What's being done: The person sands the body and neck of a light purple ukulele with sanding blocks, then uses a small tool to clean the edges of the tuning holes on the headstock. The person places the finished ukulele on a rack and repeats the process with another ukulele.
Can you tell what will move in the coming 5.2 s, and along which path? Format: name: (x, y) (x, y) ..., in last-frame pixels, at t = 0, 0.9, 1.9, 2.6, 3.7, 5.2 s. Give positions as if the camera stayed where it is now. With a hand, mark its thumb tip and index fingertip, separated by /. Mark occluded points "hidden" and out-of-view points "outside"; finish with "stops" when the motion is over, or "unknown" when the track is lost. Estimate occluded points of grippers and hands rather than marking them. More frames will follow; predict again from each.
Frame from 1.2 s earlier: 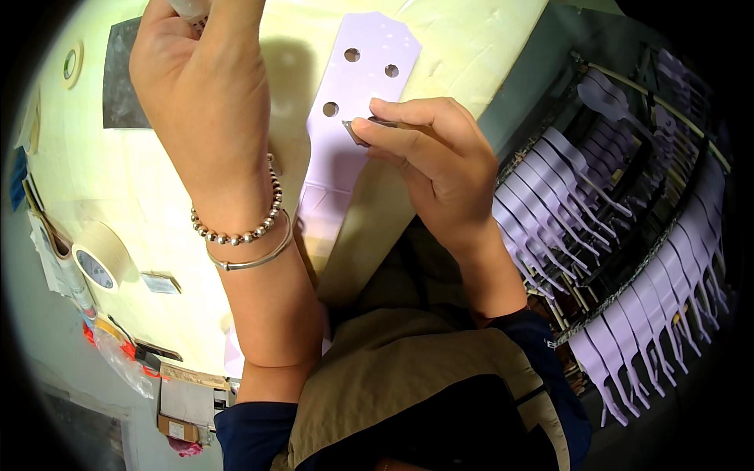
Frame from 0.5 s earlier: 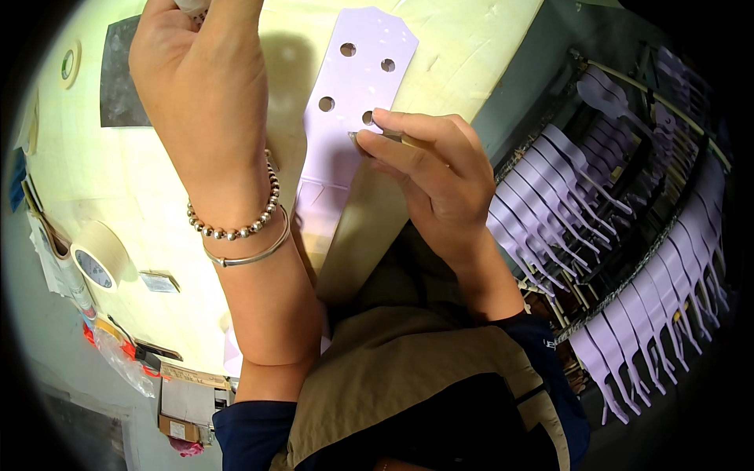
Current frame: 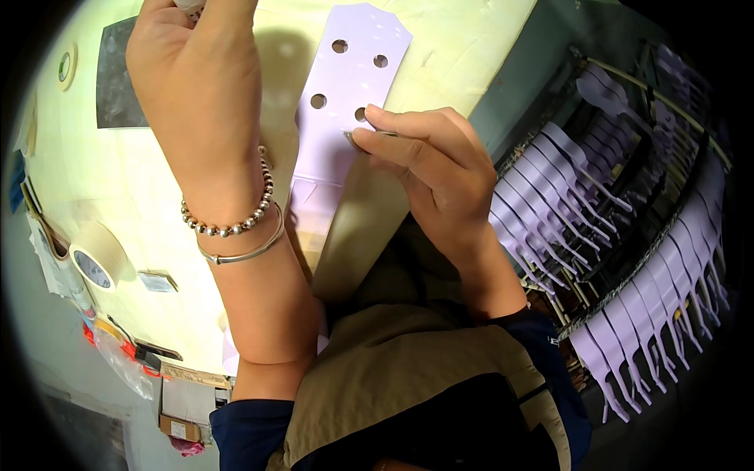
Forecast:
small metal scraper blade: (359, 139) (361, 140) (458, 17) (488, 56) (371, 147) (368, 154)
small white glue bottle: (190, 5) (203, 10) (410, 27) (433, 53) (199, 57) hidden
left hand: outside outside (458, 51)/(422, 25) (465, 77)/(437, 45) unknown
right hand: (381, 154)/(367, 137) (385, 155)/(367, 138) (479, 17)/(482, 17) (497, 53)/(477, 59) (394, 160)/(371, 137) (392, 163)/(368, 141)

